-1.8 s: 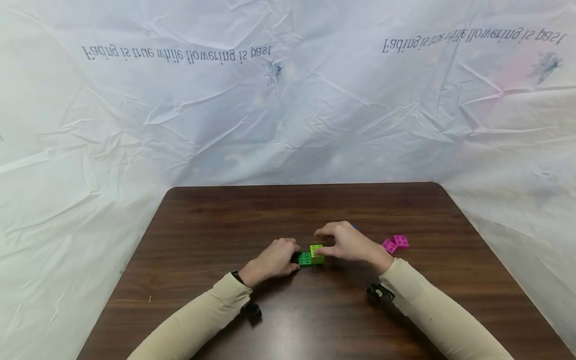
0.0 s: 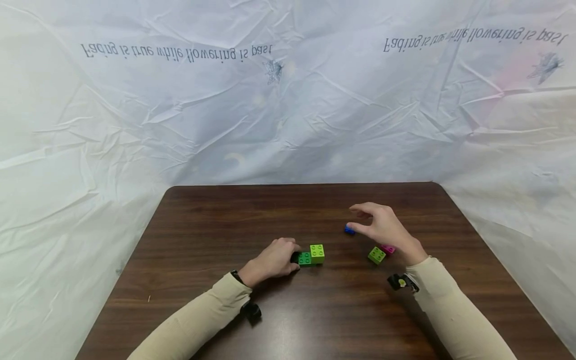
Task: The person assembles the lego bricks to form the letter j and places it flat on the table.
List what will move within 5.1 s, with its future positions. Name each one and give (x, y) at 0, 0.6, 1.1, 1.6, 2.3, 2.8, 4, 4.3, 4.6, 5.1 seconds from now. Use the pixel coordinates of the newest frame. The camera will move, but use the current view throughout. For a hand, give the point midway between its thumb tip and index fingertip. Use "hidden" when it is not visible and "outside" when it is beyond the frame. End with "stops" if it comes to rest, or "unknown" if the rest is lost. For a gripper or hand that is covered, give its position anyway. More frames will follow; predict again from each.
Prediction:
lime green square brick: (377, 255) (377, 255) (377, 255) (377, 255) (377, 255) (375, 253) (374, 253) (374, 252) (373, 252) (364, 243)
right hand: (352, 219) (359, 224) (364, 229) (367, 234) (371, 245) (373, 250) (373, 256) (373, 257) (372, 256) (364, 247)

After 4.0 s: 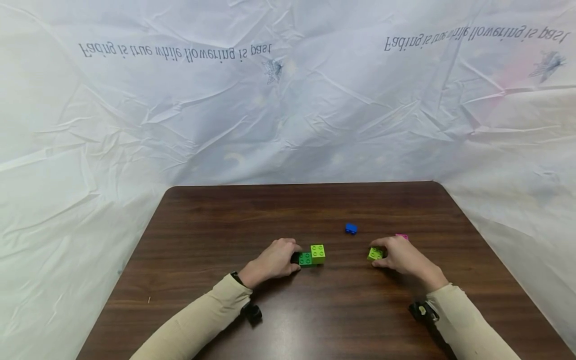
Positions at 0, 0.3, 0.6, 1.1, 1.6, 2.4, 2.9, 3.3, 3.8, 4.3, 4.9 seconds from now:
lime green square brick: (376, 254) (376, 254) (375, 254) (366, 245) (357, 240) (345, 233) (336, 234) (329, 235) (322, 239) (320, 241) (318, 245)
right hand: (375, 257) (374, 258) (374, 257) (366, 247) (356, 243) (344, 237) (335, 237) (328, 239) (322, 243) (319, 246) (317, 249)

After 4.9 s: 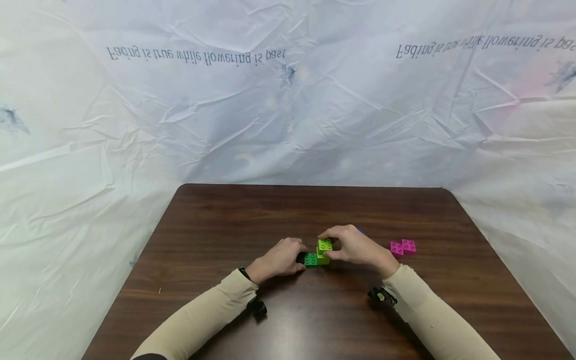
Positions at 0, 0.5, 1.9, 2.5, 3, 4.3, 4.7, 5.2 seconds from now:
right hand: (324, 250) (324, 252) (323, 253) (322, 252) (322, 252) (323, 253) (326, 248) (332, 242)

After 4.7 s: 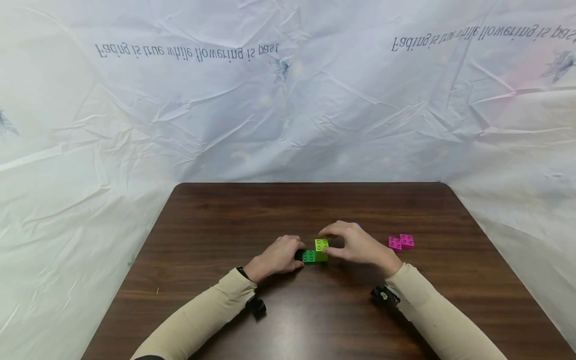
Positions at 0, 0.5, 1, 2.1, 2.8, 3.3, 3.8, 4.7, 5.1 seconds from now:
right hand: (323, 245) (329, 239) (337, 232) (363, 223) (376, 228) (382, 233) (386, 237) (393, 239) (395, 245)

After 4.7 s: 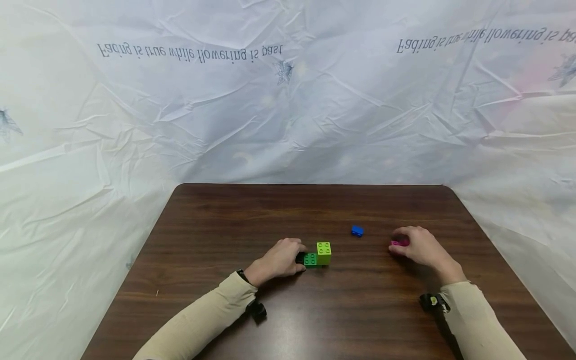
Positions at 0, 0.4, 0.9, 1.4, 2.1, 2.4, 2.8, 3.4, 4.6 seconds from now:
pink square brick: (397, 245) (398, 246) (398, 247) (397, 246) (390, 240) (387, 236) (379, 233) (362, 227) (335, 237)
right hand: (396, 243) (398, 249) (400, 250) (399, 249) (392, 241) (388, 238) (379, 235) (361, 230) (332, 240)

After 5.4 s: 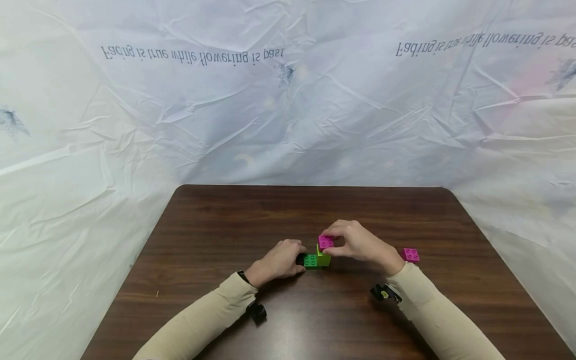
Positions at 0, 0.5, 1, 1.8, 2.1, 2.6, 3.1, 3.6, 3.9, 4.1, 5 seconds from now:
right hand: (325, 248) (324, 251) (322, 252) (322, 252) (323, 253) (322, 252) (322, 252) (323, 247) (329, 238) (337, 233) (370, 226)

